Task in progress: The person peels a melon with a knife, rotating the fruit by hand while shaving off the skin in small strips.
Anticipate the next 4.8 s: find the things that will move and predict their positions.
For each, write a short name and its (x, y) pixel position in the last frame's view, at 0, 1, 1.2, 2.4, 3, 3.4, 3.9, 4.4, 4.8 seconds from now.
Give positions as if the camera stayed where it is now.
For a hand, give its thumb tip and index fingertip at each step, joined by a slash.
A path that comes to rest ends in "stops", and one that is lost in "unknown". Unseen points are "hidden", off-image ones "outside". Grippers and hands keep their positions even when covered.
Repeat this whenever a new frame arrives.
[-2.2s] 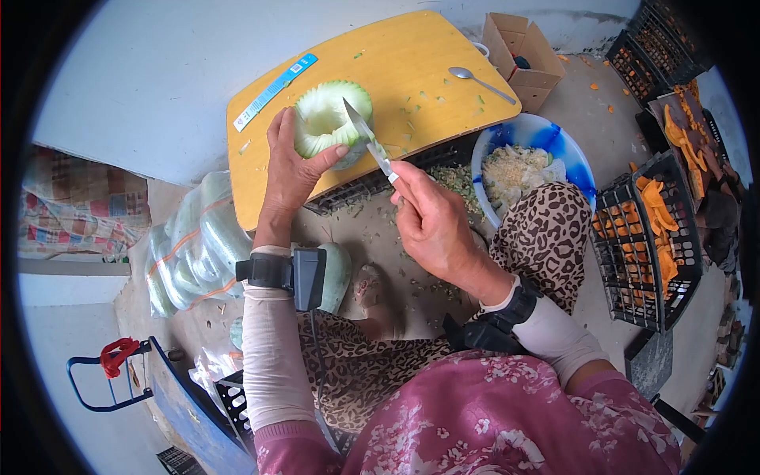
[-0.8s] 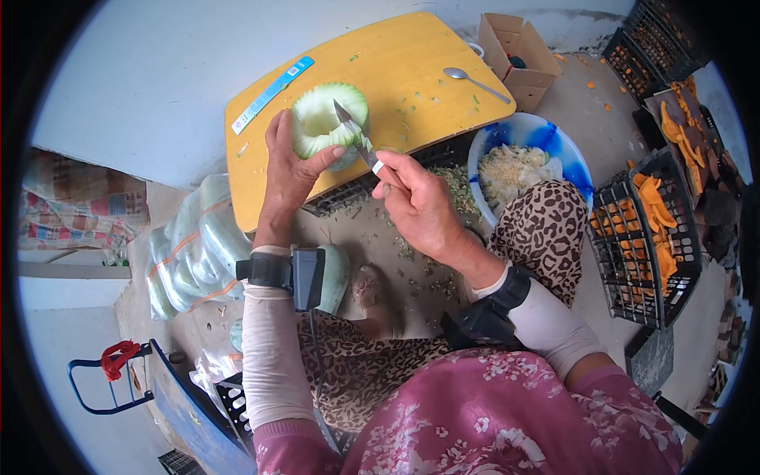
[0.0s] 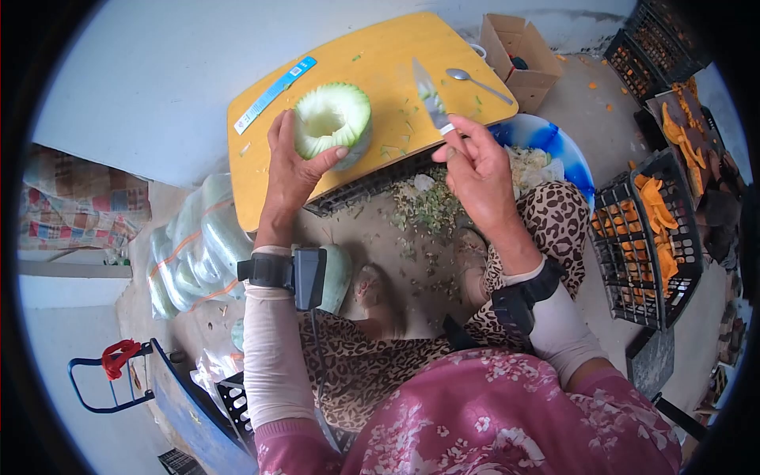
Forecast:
paring knife: (437, 113) (401, 155) (407, 136) (381, 149) (357, 127) (383, 190) (367, 128) (363, 134) (360, 136)
left hand: (347, 151)/(296, 111) (352, 154)/(287, 110) (352, 149)/(303, 115) (353, 152)/(307, 115) (347, 150)/(301, 113) (336, 144)/(306, 120) (326, 138)/(303, 121) stops
right hand: (441, 149)/(442, 120) (428, 192)/(421, 160) (434, 183)/(427, 144) (414, 208)/(403, 161) (383, 179)/(379, 149) (420, 254)/(408, 209) (405, 179)/(391, 138) (397, 180)/(384, 139) (395, 187)/(383, 142)

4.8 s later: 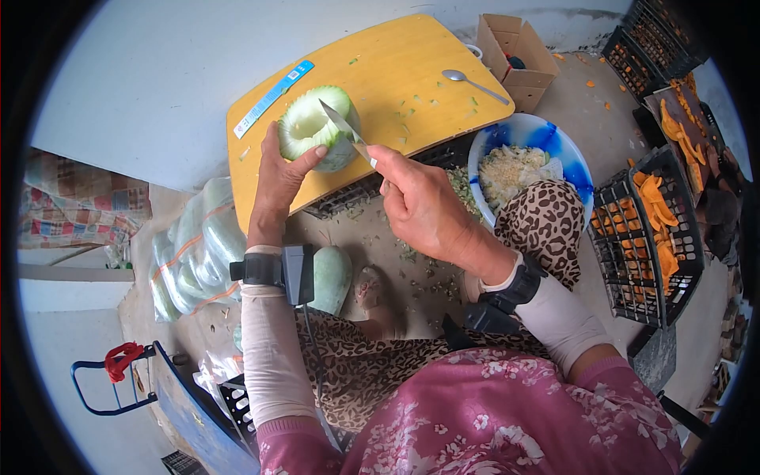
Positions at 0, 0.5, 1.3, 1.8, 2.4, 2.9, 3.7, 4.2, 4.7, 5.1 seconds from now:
paring knife: (355, 140) (350, 135) (350, 145) (369, 160) (378, 149) (374, 153) (353, 129) (370, 151) (393, 160) (365, 139)
left hand: (325, 146)/(282, 122) (327, 147)/(290, 122) (326, 149)/(282, 124) (332, 153)/(284, 120) (344, 155)/(309, 120) (346, 153)/(309, 119) (346, 150)/(309, 121) (345, 146)/(309, 123) (332, 145)/(303, 120) (333, 147)/(294, 120)
right hand: (390, 190)/(377, 146) (383, 192)/(374, 149) (382, 207)/(375, 163) (396, 202)/(382, 172) (413, 201)/(403, 161) (412, 208)/(399, 165) (391, 175)/(377, 144) (410, 216)/(398, 175) (434, 208)/(415, 170) (402, 189)/(388, 146)

